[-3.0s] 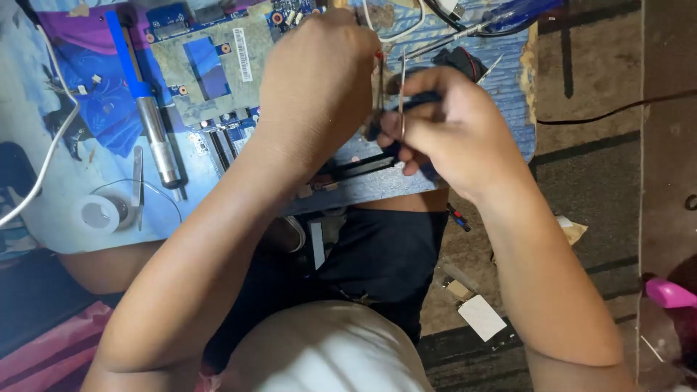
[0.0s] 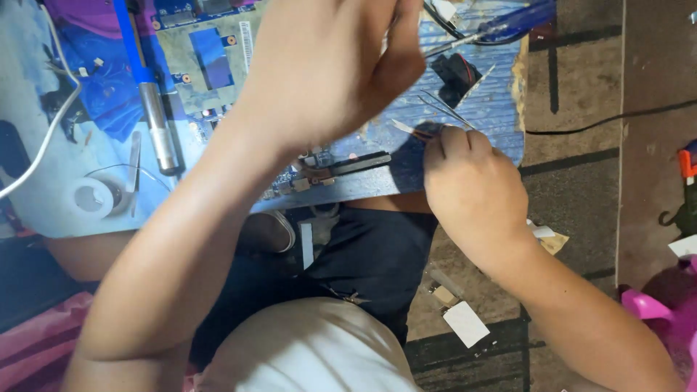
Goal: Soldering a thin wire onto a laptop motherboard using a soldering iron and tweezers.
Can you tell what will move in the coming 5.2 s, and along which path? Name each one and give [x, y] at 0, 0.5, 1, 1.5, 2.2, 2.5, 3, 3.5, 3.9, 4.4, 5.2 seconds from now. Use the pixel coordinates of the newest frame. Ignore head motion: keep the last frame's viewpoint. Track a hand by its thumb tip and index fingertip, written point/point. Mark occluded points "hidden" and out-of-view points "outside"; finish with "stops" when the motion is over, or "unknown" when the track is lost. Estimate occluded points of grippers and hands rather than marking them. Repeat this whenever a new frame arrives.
short thin wire strand: hidden hidden [258, 266] [245, 258] [235, 254] [229, 245] [240, 251] hidden hidden hidden hidden
right hand: [449, 166]/[445, 163] [322, 226]/[317, 217] [266, 273]/[263, 270] [257, 263]/[278, 259] [256, 259]/[278, 256] [261, 249]/[279, 248] [248, 252]/[252, 246] [286, 224]/[287, 220] [276, 225]/[276, 220] [276, 228]/[276, 223] [268, 231]/[270, 223]

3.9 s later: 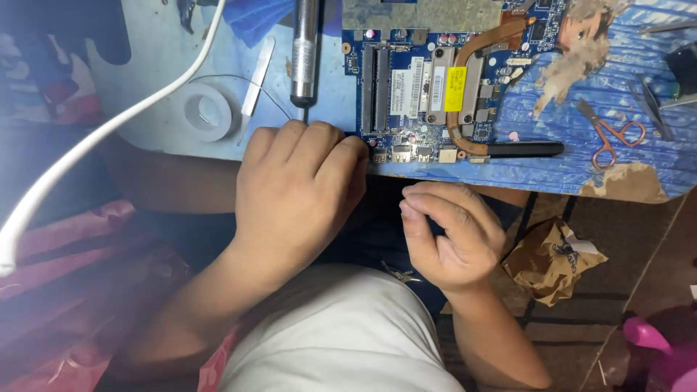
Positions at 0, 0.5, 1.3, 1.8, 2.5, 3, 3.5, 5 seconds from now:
left hand: [358, 145]/[352, 152] [353, 146]/[352, 155] [356, 155]/[353, 156] [358, 159]/[355, 159] [349, 171]/[346, 169] [349, 168]/[356, 164] [351, 166]/[357, 160] [366, 170]/[354, 146]
right hand: [409, 201]/[411, 196] [409, 206]/[411, 199] [402, 207]/[402, 197] [399, 202]/[398, 193] [389, 195]/[389, 187] [384, 185]/[383, 177] [384, 176]/[379, 168] [387, 185]/[384, 171]

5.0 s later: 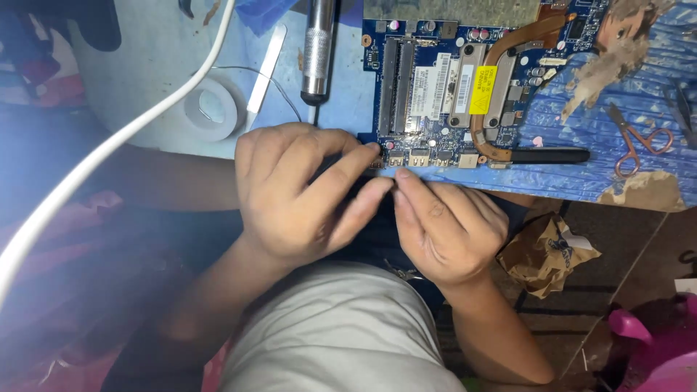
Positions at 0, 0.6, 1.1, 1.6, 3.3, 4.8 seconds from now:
left hand: [386, 176]/[372, 148] [379, 152]/[375, 142] [361, 163]/[363, 148] [360, 173]/[359, 165] [319, 187]/[313, 167] [482, 264]/[474, 254]
right hand: [402, 189]/[400, 174] [400, 192]/[400, 181] [404, 200]/[404, 191] [564, 215]/[569, 202] outside [679, 331]/outside

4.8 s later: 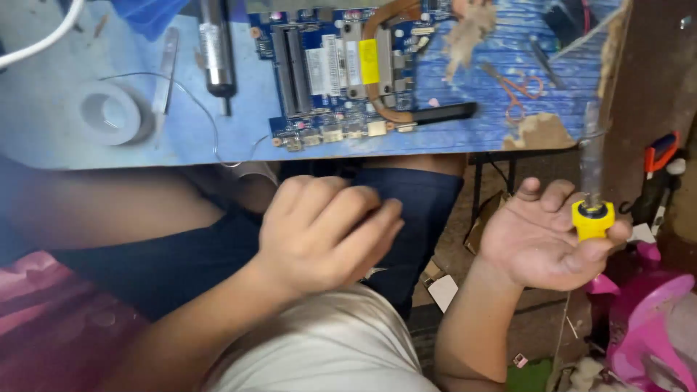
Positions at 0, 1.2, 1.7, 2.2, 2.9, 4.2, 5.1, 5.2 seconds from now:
pointed metal tweezers: [546, 62] hidden hidden hidden [269, 176] [270, 152] stops
yellow-handled soldering iron: [591, 209] [643, 220] [644, 221] [651, 238] [456, 213] [444, 203] [438, 203] [439, 202]
left hand: [401, 210]/[392, 203] [540, 91]/[529, 109] [550, 67]/[546, 87] [562, 114]/[570, 111] [264, 184]/[260, 180] [269, 169]/[273, 162] stops
right hand: [600, 246]/[616, 229] [640, 249]/[654, 229] [643, 252]/[659, 234] [661, 260]/[627, 240] [485, 237]/[482, 224] [471, 228]/[470, 216] [464, 228]/[462, 213] [464, 228]/[462, 213]

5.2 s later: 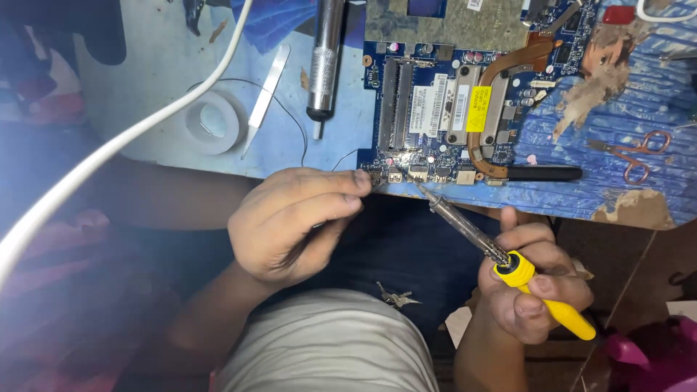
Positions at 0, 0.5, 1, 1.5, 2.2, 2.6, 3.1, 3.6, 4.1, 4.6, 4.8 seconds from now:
yellow-handled soldering iron: [511, 266] [511, 263] [502, 266] [492, 267] stops
right hand: [536, 303]/[536, 285] [538, 300]/[539, 283] [525, 301]/[529, 284] [513, 301]/[513, 285] stops

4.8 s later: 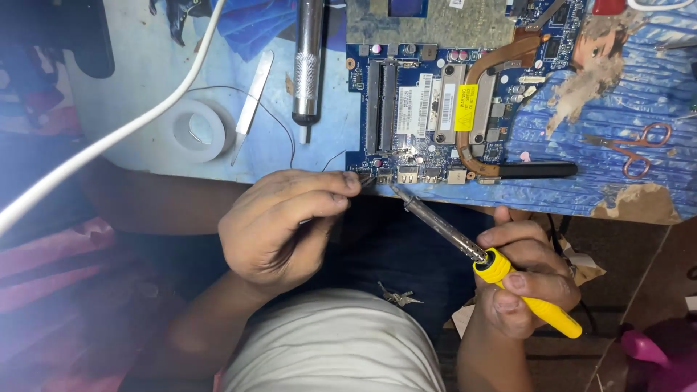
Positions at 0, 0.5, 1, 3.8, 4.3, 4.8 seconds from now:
pointed metal tweezers: [352, 193] [351, 191] [351, 193] [314, 190] [346, 214] [338, 216]
left hand: [336, 201]/[342, 203] [336, 199]/[342, 205] [337, 197]/[341, 207] [323, 189]/[313, 190] [339, 217]/[332, 213] [328, 219]/[318, 206]

